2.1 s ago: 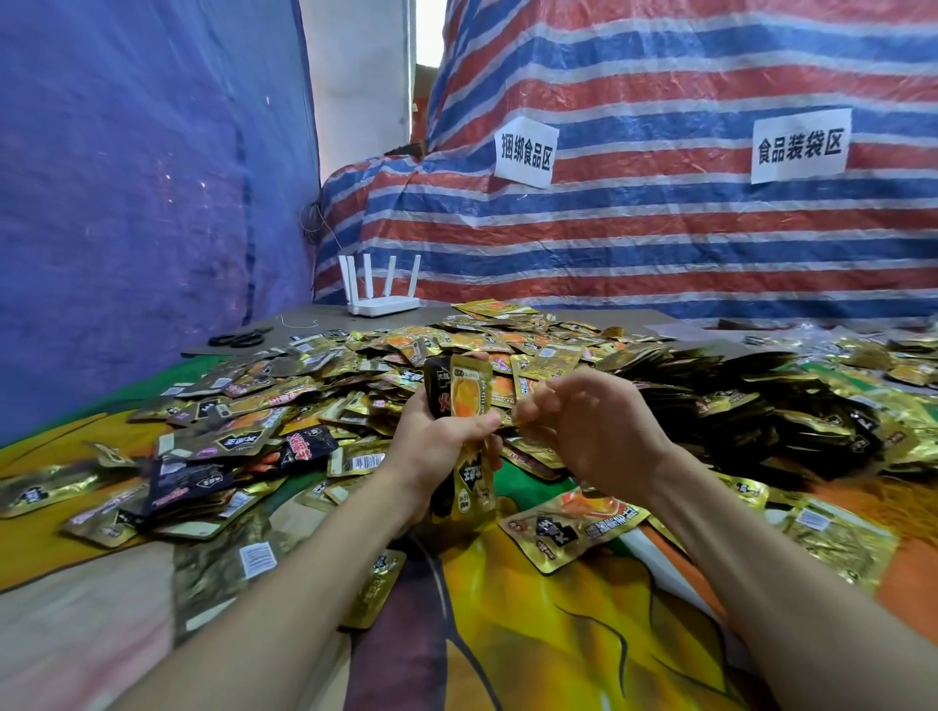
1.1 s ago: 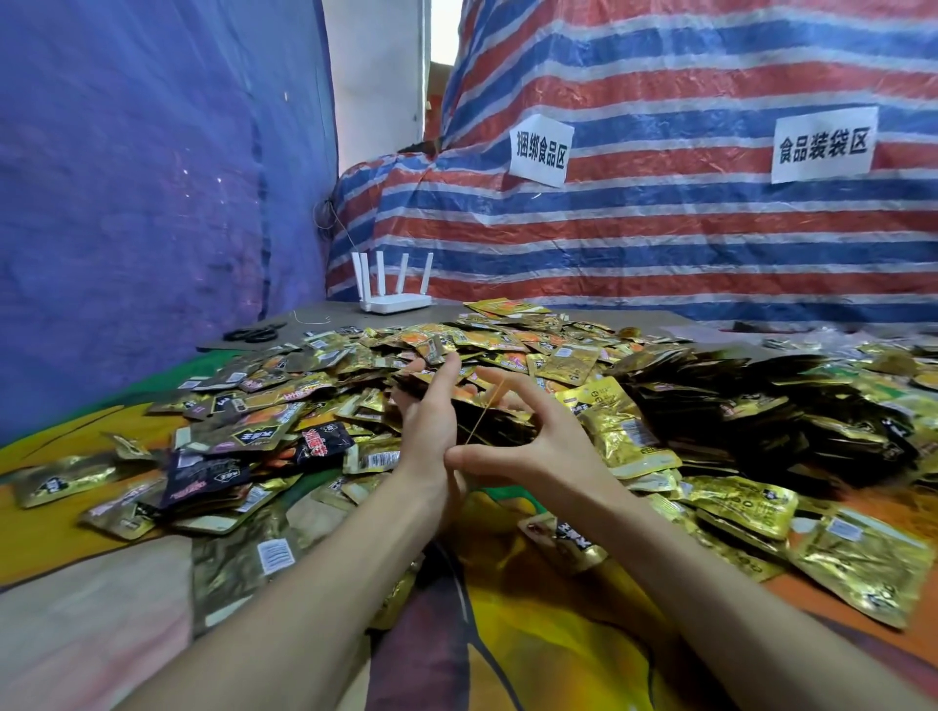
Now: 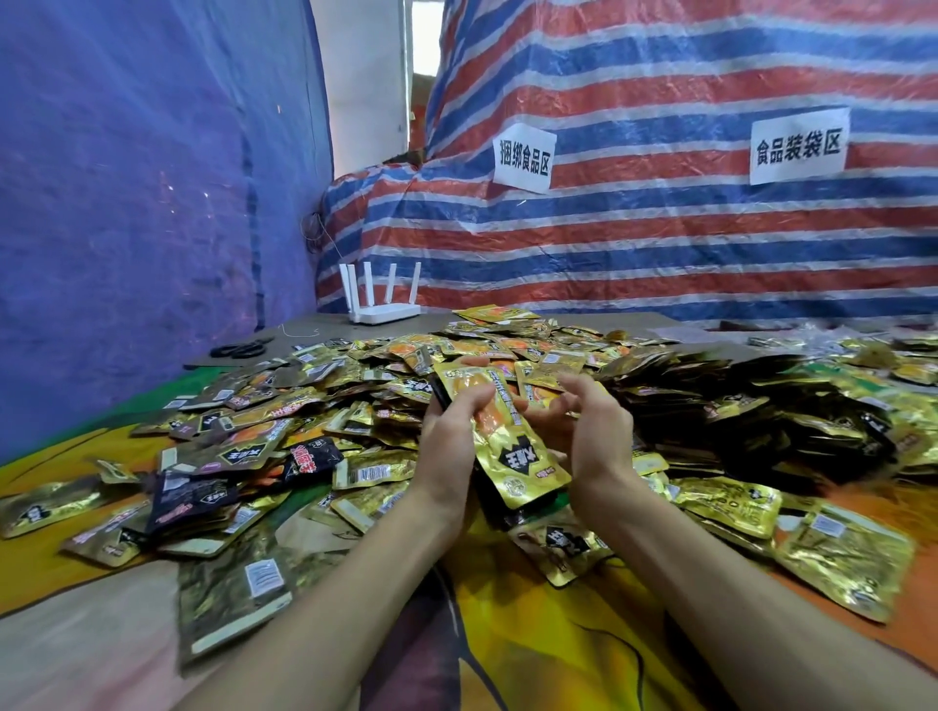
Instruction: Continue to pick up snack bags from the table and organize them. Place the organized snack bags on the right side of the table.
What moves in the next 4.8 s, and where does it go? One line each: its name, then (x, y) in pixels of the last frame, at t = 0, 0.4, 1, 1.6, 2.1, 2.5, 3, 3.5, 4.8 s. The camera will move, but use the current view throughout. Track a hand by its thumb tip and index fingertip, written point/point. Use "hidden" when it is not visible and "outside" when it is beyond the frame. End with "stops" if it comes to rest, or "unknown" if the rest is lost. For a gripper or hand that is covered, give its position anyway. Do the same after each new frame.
bundle of gold and black snack bags: (498, 437) (462, 433) (512, 395) (635, 359) (657, 352) stops
bundle of gold snack bags: hidden hidden hidden hidden hidden hidden (440, 361) (475, 373) (509, 384)
left hand: (494, 390)/(513, 403) (456, 379)/(479, 386) (516, 382)/(502, 386) (536, 426)/(544, 409) (399, 420)/(402, 365) (424, 420)/(437, 377) (395, 337)/(399, 341) (370, 345)/(386, 375) (449, 398)/(442, 422)
right hand: (555, 376)/(551, 412) (476, 407)/(463, 415) (526, 402)/(528, 366) (649, 347)/(688, 347) (471, 435)/(466, 392) (483, 434)/(492, 415) (513, 393)/(508, 395) (545, 366)/(558, 359) (484, 388)/(514, 362)

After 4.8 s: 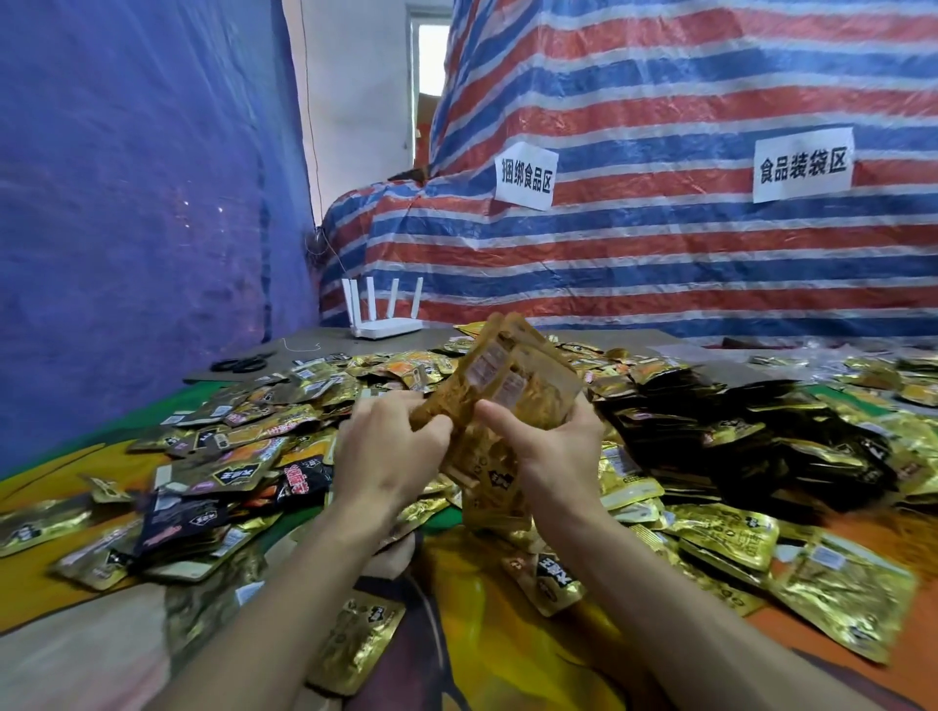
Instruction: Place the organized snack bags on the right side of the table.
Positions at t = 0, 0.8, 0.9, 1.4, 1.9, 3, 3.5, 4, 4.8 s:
bundle of gold snack bags: (501, 408) (480, 472) (481, 474) (484, 465) (481, 457) (470, 455) (446, 450) (451, 463) (449, 469)
thin yellow rubber band: hidden hidden hidden hidden hidden (651, 461) hidden hidden (509, 493)
left hand: (441, 421)/(435, 445) (512, 476)/(486, 431) (514, 479)/(504, 445) (521, 509)/(526, 461) (518, 484)/(523, 439) (505, 466)/(512, 422) (481, 455)/(492, 425) (482, 469)/(506, 430) (481, 480)/(510, 440)
right hand: (477, 412)/(507, 385) (514, 384)/(477, 404) (522, 379)/(473, 404) (500, 412)/(495, 396) (817, 489)/(805, 490) (633, 427)/(633, 445) (499, 425)/(496, 436) (527, 425)/(521, 438) (492, 476)/(482, 482)

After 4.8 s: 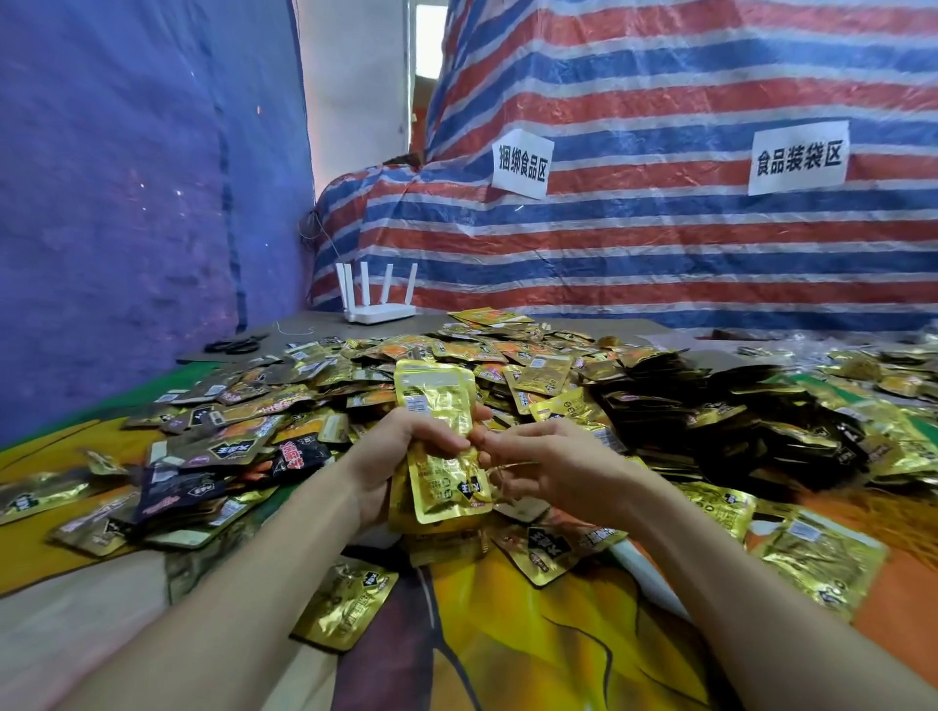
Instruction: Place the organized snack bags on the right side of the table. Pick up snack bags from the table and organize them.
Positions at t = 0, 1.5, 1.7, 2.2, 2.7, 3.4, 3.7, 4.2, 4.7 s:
bundle of gold snack bags: (441, 444) (389, 383) (400, 394) (439, 396) (428, 406) (513, 369) (554, 379) hidden hidden
thin yellow rubber band: (498, 468) (471, 405) hidden hidden hidden hidden hidden hidden hidden
left hand: (472, 454)/(500, 417) (426, 376)/(426, 353) (416, 364)/(437, 356) (466, 374)/(493, 356) (458, 384)/(477, 379) (395, 357)/(429, 379) (392, 379)/(416, 389) (434, 496)/(404, 418) (395, 463)/(388, 440)
right hand: (483, 451)/(473, 458) (446, 441)/(465, 391) (423, 445)/(454, 382) (444, 425)/(492, 331) (450, 421)/(452, 400) (498, 349)/(528, 338) (553, 353)/(575, 338) (441, 460)/(457, 424) (449, 484)/(466, 458)

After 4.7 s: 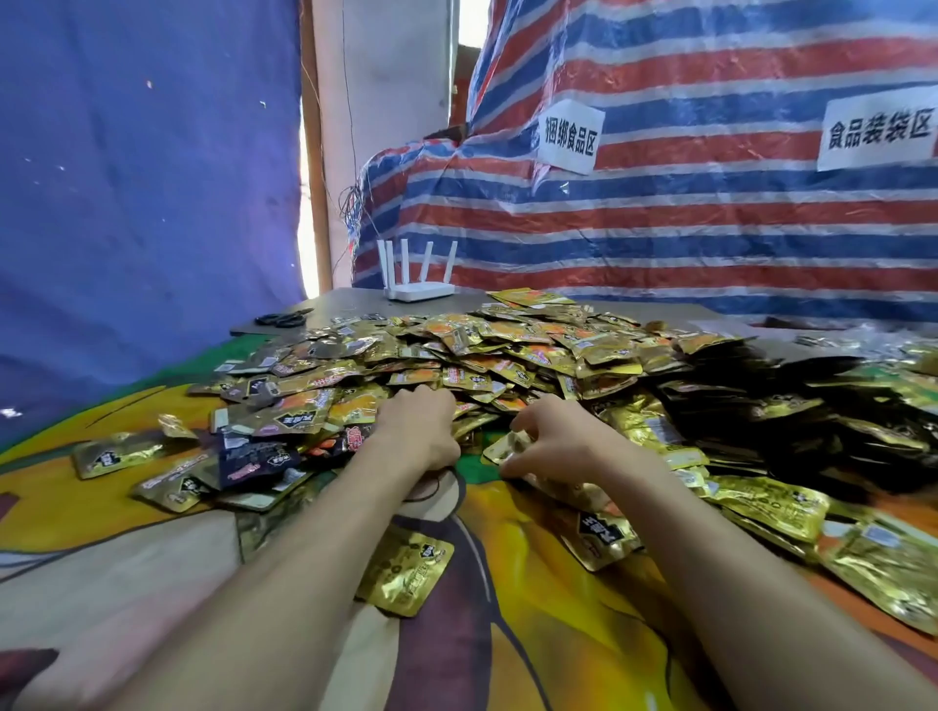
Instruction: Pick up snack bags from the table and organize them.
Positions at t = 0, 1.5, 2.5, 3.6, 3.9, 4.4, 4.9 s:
bundle of gold and orange snack bags: hidden (496, 417) (459, 384) (519, 429) (523, 429) (511, 435) (493, 438)
left hand: (444, 441)/(438, 418) (518, 401)/(504, 393) (474, 352)/(455, 359) (545, 440)/(539, 410) (552, 429)/(549, 412) (531, 423)/(528, 409) (517, 430)/(489, 417)
right hand: (499, 465)/(515, 440) (514, 382)/(506, 389) (509, 408)/(492, 405) (556, 350)/(504, 374) (565, 338)/(490, 388) (528, 380)/(490, 427) (525, 414)/(522, 427)

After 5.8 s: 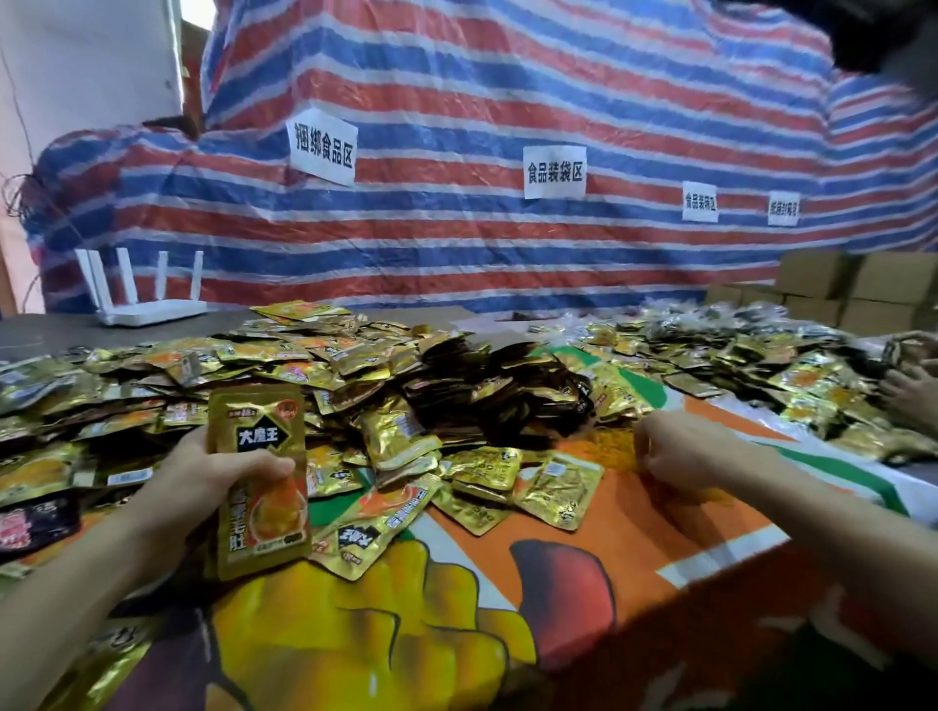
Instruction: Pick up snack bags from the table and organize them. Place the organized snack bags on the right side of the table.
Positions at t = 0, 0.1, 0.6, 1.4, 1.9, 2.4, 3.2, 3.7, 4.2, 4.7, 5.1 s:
bundle of gold and orange snack bags: (259, 481) (258, 479) (256, 464) (229, 451) (224, 451) (191, 416) (372, 339) (452, 342) hidden hidden hidden
thin yellow rubber band: hidden hidden hidden (286, 431) (270, 428) (215, 410) hidden hidden hidden hidden hidden
left hand: (292, 468)/(283, 447) (295, 473)/(282, 448) (287, 458)/(295, 431) (258, 438)/(272, 442) (248, 432)/(273, 426) (218, 383)/(259, 397) (247, 387)/(265, 411) (171, 395)/(188, 401) (102, 406)/(132, 381) (148, 427)/(169, 394) (148, 393)/(174, 381)
right hand: (645, 455)/(644, 458) (644, 443)/(648, 450) (435, 415)/(463, 438) (290, 438)/(293, 445) (282, 415)/(270, 363) (185, 479)/(216, 383) (367, 356)/(395, 308) (453, 319)/(478, 327) (336, 322)/(354, 294) (228, 444)/(203, 396) (220, 412)/(221, 408)

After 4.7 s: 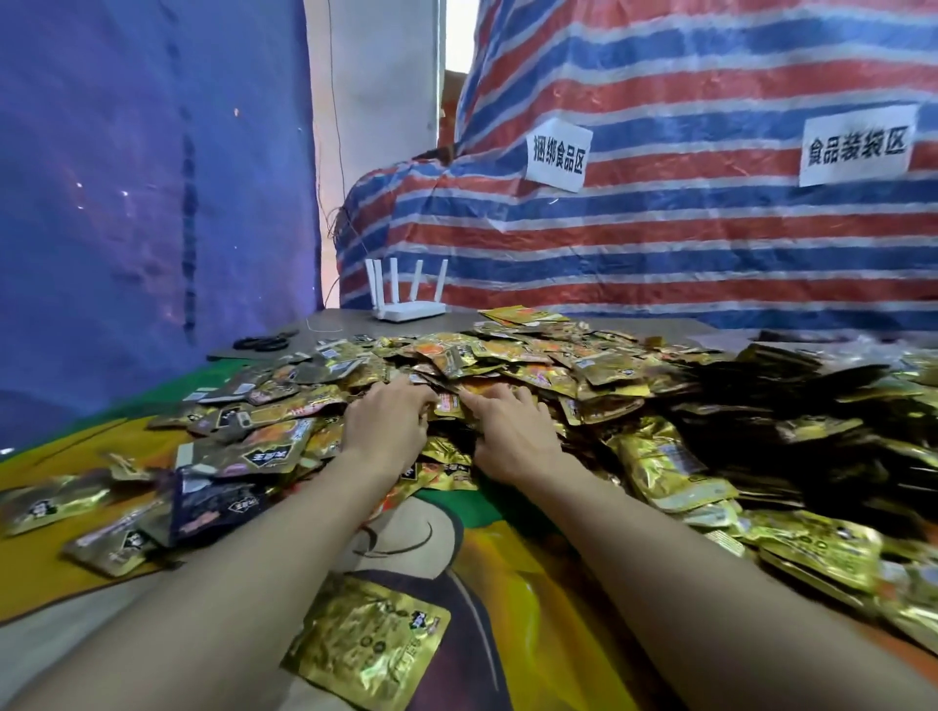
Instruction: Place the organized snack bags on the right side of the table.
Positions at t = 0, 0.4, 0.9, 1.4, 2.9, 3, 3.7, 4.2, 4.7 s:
stack of gold snack bags: hidden (464, 393) (527, 376) (518, 451) (538, 418) (546, 441) (509, 440) (534, 466) (541, 466)
left hand: (421, 411)/(437, 382) (429, 380)/(447, 371) (427, 343)/(415, 336) (496, 401)/(484, 378) (567, 465)/(551, 398) (572, 470)/(560, 391) (539, 437)/(541, 424) (567, 498)/(551, 453) (580, 495)/(568, 462)
right hand: (479, 439)/(462, 388) (480, 407)/(481, 403) (599, 345)/(613, 327) (568, 384)/(562, 373) (595, 358)/(519, 384) (575, 353)/(515, 381) (561, 363)/(527, 404) (810, 481)/(798, 487) outside

